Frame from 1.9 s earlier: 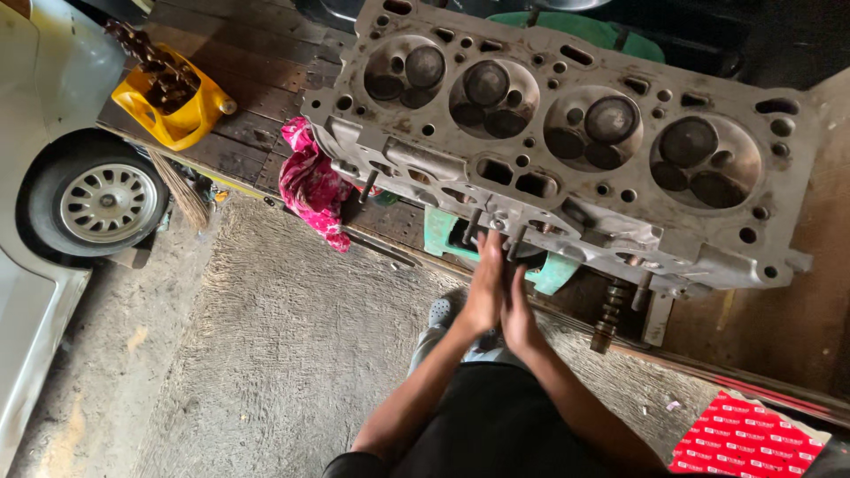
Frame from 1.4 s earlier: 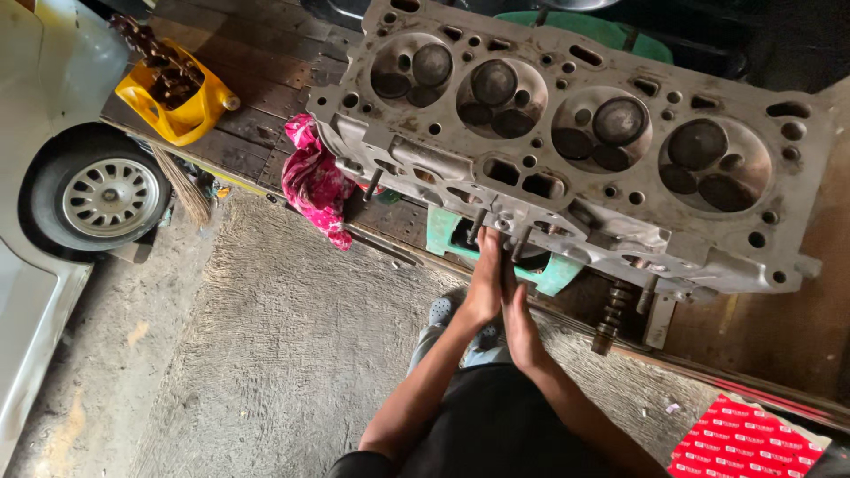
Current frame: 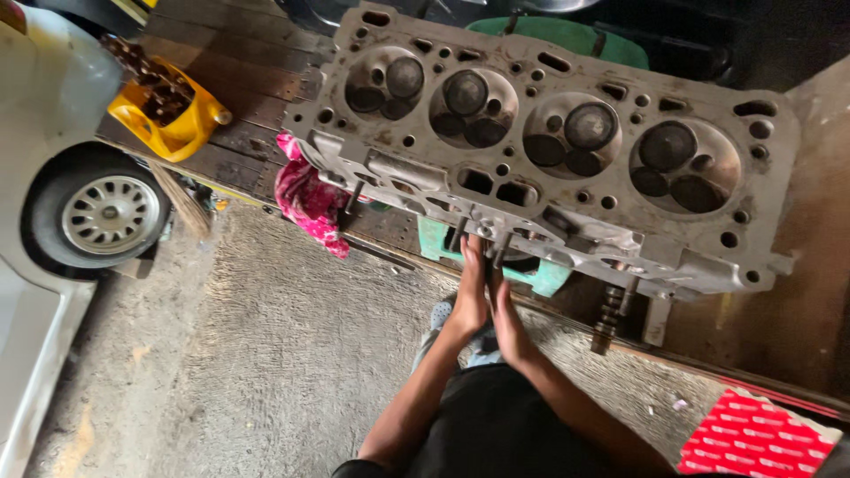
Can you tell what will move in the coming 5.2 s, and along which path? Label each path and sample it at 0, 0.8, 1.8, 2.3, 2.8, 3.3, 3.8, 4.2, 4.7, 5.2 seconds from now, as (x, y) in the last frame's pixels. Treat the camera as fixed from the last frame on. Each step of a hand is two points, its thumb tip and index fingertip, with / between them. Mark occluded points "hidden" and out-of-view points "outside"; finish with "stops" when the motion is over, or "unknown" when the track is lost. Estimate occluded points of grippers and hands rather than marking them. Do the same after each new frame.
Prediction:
gray rubber hose: (489, 266) (506, 272) (509, 267) (504, 272) (498, 276) (491, 270) (489, 262) (493, 259) (495, 261) (516, 273)
small dark engine valve: (545, 150) (545, 154) (567, 137) (560, 150) (548, 147) (550, 154) (561, 149) (559, 146) stops
left hand: (469, 256)/(475, 230) (486, 285)/(494, 252) (470, 287)/(497, 247) (475, 289)/(491, 254) (477, 271)/(485, 241) (465, 253)/(475, 226) (465, 240)/(473, 220) (464, 242)/(474, 223) (467, 259)/(479, 222) (497, 299)/(505, 254)
right hand: (510, 292)/(490, 262) (523, 260)/(499, 276) (534, 258)/(520, 243) (525, 255)/(499, 253) (513, 273)/(494, 261) (519, 282)/(493, 262) (508, 304)/(488, 274) (518, 289)/(503, 276) (509, 291)/(494, 282) (519, 261)/(501, 253)

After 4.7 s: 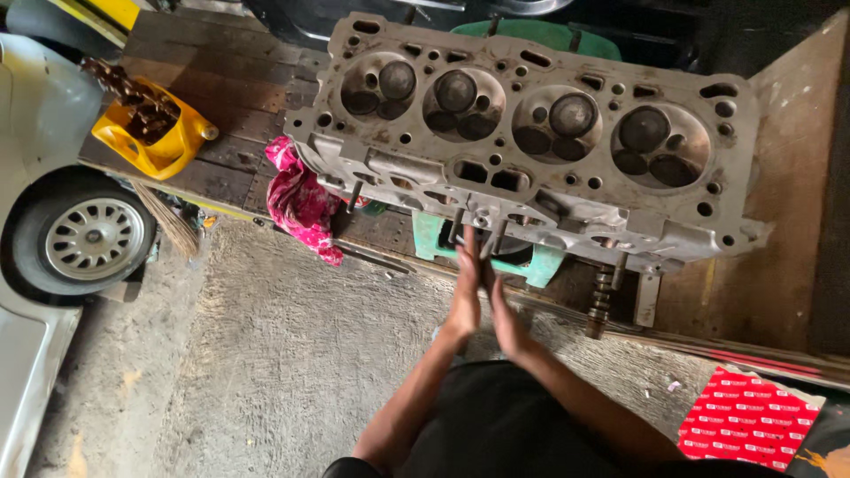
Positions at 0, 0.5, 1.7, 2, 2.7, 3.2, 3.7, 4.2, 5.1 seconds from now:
gray rubber hose: (483, 259) (505, 268) (481, 254) (483, 256) (482, 271) (479, 255) (488, 272) (503, 276) (502, 271)
left hand: (456, 258)/(465, 222) (488, 293)/(492, 251) (458, 236)/(458, 224) (462, 232)/(482, 227) (455, 257)/(460, 229) (447, 237)/(453, 214) (465, 273)/(472, 233) (482, 272)/(485, 240) (483, 292)/(485, 244)
right hand: (499, 287)/(484, 281) (506, 257)/(488, 251) (504, 291)/(475, 267) (517, 306)/(491, 269) (507, 287)/(475, 266) (507, 281)/(479, 266) (507, 280)/(485, 258) (520, 269)/(499, 257) (514, 248)/(494, 240)

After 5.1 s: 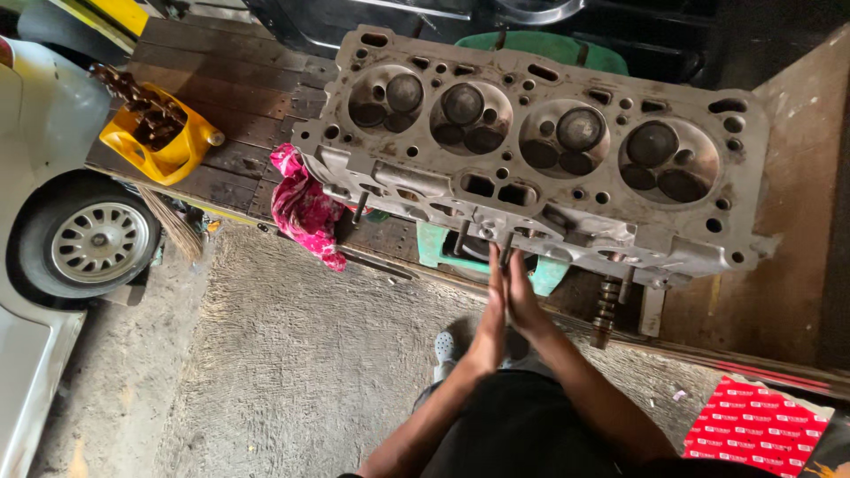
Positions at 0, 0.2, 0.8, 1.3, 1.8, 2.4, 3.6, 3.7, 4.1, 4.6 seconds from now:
gray rubber hose: (506, 275) (485, 268) (501, 276) (510, 269) (504, 276) (516, 275) (510, 271) (487, 273) (487, 267) (504, 281)
left hand: (487, 297)/(488, 248) (455, 262)/(467, 239) (482, 300)/(483, 252) (498, 310)/(501, 265) (482, 254)/(495, 233) (491, 286)/(507, 253) (492, 304)/(498, 258) (463, 274)/(472, 236) (460, 259)/(472, 230) (480, 283)/(491, 245)
right hand: (518, 252)/(498, 244) (507, 294)/(487, 270) (515, 257)/(491, 246) (525, 258)/(506, 242) (512, 295)/(513, 254) (539, 260)/(500, 242) (524, 258)/(487, 249) (512, 291)/(484, 270) (513, 293)/(492, 263) (530, 268)/(501, 245)

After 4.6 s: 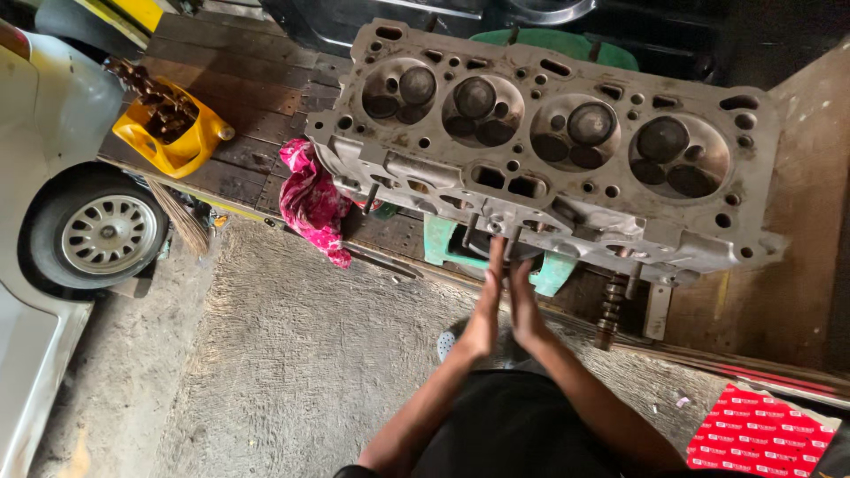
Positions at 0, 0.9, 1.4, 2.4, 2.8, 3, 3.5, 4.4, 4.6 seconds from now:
gray rubber hose: (506, 275) (502, 279) (486, 258) (505, 275) (492, 265) (499, 277) (515, 272) (500, 275) (509, 278)
left hand: (483, 275)/(494, 239) (486, 269)/(485, 237) (458, 251)/(473, 223) (483, 295)/(492, 251) (470, 276)/(479, 240) (473, 286)/(485, 243) (493, 304)/(499, 255) (477, 272)/(488, 241) (487, 262)/(498, 238)
right hand: (532, 262)/(503, 240) (525, 279)/(497, 249) (517, 294)/(491, 263) (528, 263)/(501, 252) (517, 282)/(497, 254) (526, 270)/(499, 255) (530, 263)/(497, 246) (519, 270)/(499, 255) (523, 274)/(507, 247)

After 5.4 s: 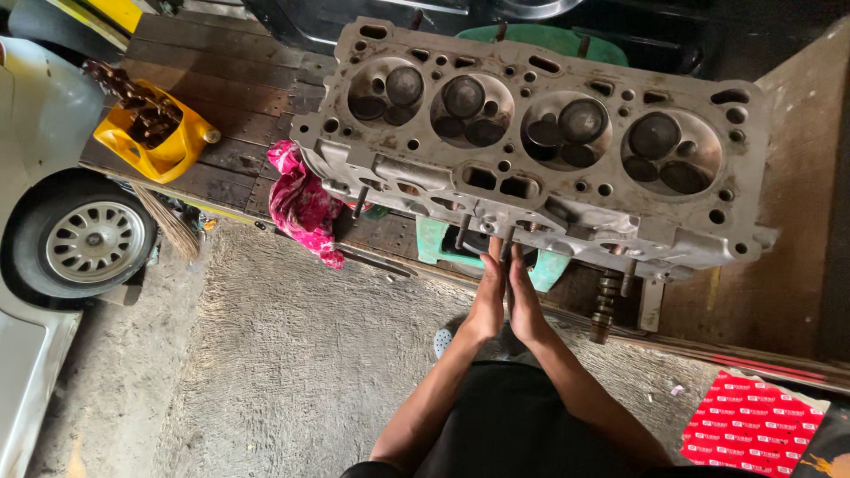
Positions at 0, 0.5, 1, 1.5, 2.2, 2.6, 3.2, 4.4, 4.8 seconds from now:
gray rubber hose: (507, 279) (494, 261) (498, 264) (503, 274) (505, 275) (491, 266) (513, 264) (483, 255) (478, 265)
small dark engine valve: (543, 134) (538, 143) (540, 145) (537, 147) (538, 148) (539, 142) (536, 143) (538, 150) (556, 148)
left hand: (482, 259)/(499, 229) (464, 236)/(494, 237) (466, 248)/(480, 223) (477, 276)/(488, 239) (476, 277)/(485, 240) (459, 256)/(473, 225) (491, 282)/(507, 245) (479, 281)/(489, 261) (432, 302)/(449, 283)
right hand: (520, 266)/(512, 236) (509, 284)/(495, 252) (519, 272)/(489, 245) (512, 256)/(495, 248) (512, 261)/(485, 245) (510, 279)/(489, 257) (523, 248)/(495, 250) (526, 259)/(497, 250) (481, 294)/(463, 295)

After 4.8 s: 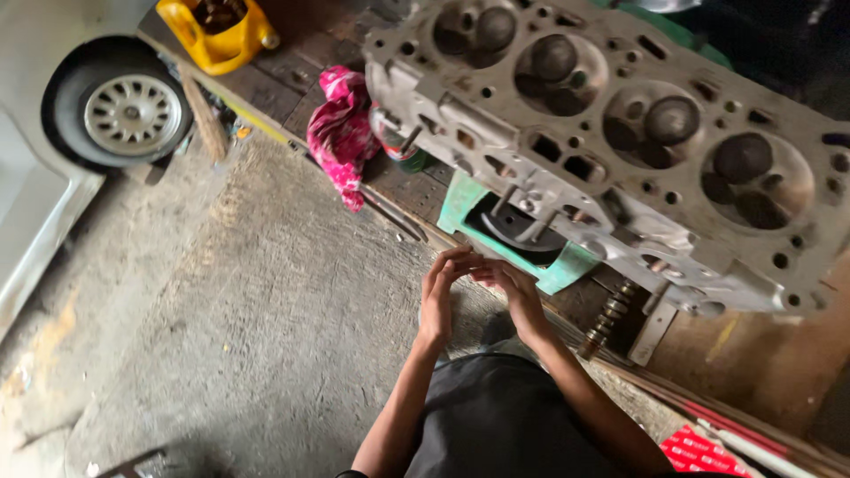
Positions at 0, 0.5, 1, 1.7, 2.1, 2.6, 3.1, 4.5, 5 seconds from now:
clear plastic bottle with red cap and green liquid: (402, 146) (402, 146) (402, 146) (411, 152) (398, 152) (369, 181) (405, 243) (613, 300) (734, 323)
left hand: (450, 261)/(471, 248) (347, 249)/(370, 238) (286, 194)/(313, 190) (293, 122)/(319, 122) (291, 116)/(316, 119) (340, 206)/(346, 132) (383, 273)/(395, 209) (520, 245)/(554, 223) (545, 161)/(579, 138)
right hand: (497, 268)/(478, 265) (414, 235)/(403, 231) (377, 193)/(401, 164) (383, 129)/(403, 107) (380, 125)/(385, 113) (334, 151)/(345, 133) (353, 231)/(401, 203) (639, 246)/(631, 210) (757, 187)/(717, 176)

